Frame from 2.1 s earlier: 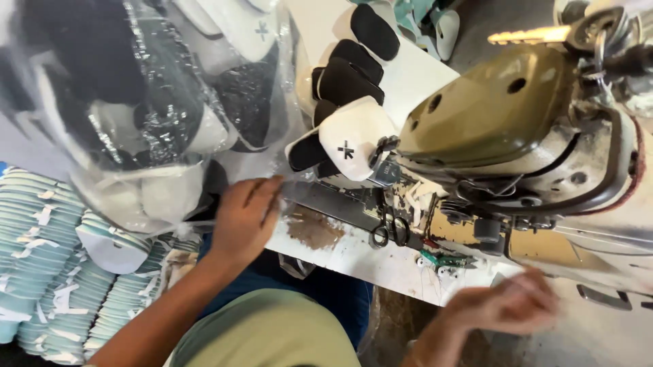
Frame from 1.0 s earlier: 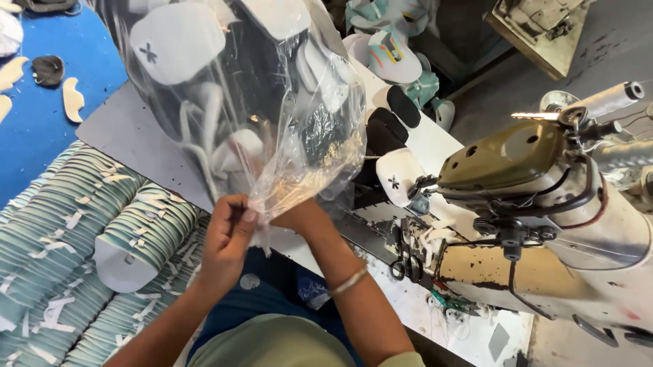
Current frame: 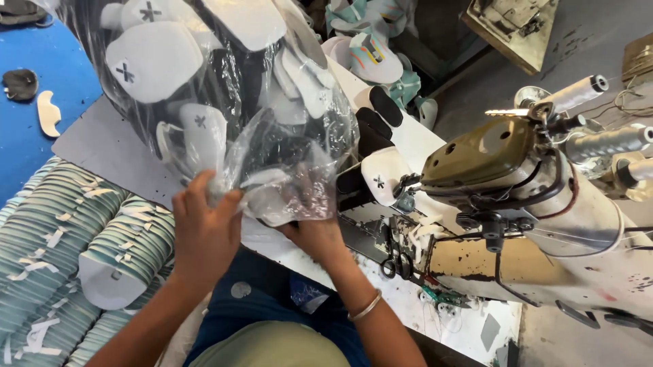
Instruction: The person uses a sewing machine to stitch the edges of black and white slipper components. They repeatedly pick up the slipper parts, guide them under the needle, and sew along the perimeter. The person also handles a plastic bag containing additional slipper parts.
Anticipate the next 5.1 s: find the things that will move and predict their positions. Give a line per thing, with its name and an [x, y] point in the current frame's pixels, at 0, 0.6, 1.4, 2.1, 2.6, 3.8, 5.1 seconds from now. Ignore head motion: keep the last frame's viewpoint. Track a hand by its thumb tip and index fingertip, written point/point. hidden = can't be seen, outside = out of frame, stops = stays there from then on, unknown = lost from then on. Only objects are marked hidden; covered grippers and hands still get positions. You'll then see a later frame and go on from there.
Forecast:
clear plastic bag of slipper parts: [214, 97] [209, 90] [198, 88] [209, 83] [206, 83] [315, 142] [315, 142]
left hand: [235, 209]/[236, 189] [225, 196]/[206, 158] [229, 171]/[217, 160] [247, 135]/[252, 125] [254, 113]/[242, 94] [317, 178]/[293, 135] [414, 318]/[429, 286]
right hand: [271, 228]/[278, 185] [322, 131]/[346, 95] [312, 160]/[334, 142] [342, 131]/[333, 134] [325, 151]/[326, 152] [340, 246]/[337, 236] [426, 289]/[420, 281]

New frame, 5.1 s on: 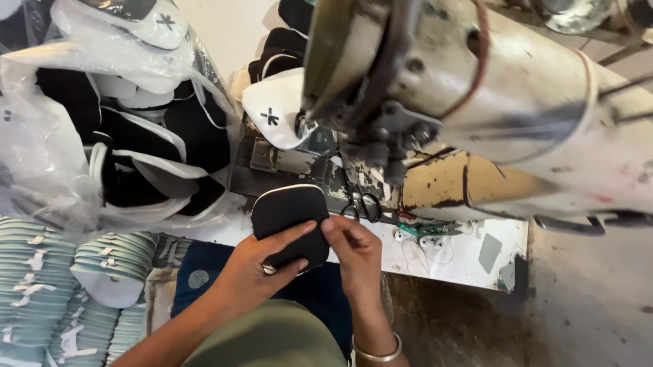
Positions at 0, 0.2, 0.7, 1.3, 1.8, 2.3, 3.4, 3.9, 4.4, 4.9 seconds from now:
black slipper piece with white edge: [291, 224] [278, 194] [271, 148] [272, 135] [266, 111] [258, 126] [266, 136] [268, 108] [282, 97] [255, 107]
left hand: [303, 268]/[312, 225] [306, 232]/[299, 184] [280, 182]/[286, 132] [269, 169]/[286, 120] [270, 145]/[283, 100] [246, 137]/[239, 114] [279, 178]/[277, 152] [279, 147]/[277, 115] [267, 154]/[274, 120] [139, 191]/[140, 170]
right hand: [328, 226]/[326, 218] [311, 184]/[314, 182] [300, 168]/[322, 167] [298, 173]/[316, 179] [305, 150]/[322, 167] [302, 153]/[326, 165] [304, 150]/[324, 166] [415, 180]/[447, 199] [491, 212]/[507, 229] [369, 234]/[378, 228]

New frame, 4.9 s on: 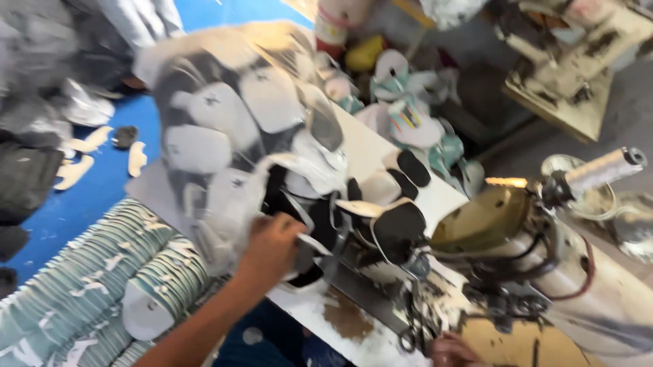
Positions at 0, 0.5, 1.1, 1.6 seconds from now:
black slipper piece with white edge: [303, 251] [342, 314] [334, 312] [336, 319]
left hand: [293, 247]/[303, 233] [340, 310]/[349, 267] [328, 303]/[339, 285] [331, 337]/[345, 323]
right hand: [414, 357]/[423, 354] [362, 318]/[362, 311] [353, 340]/[348, 332] [346, 358]/[360, 343]

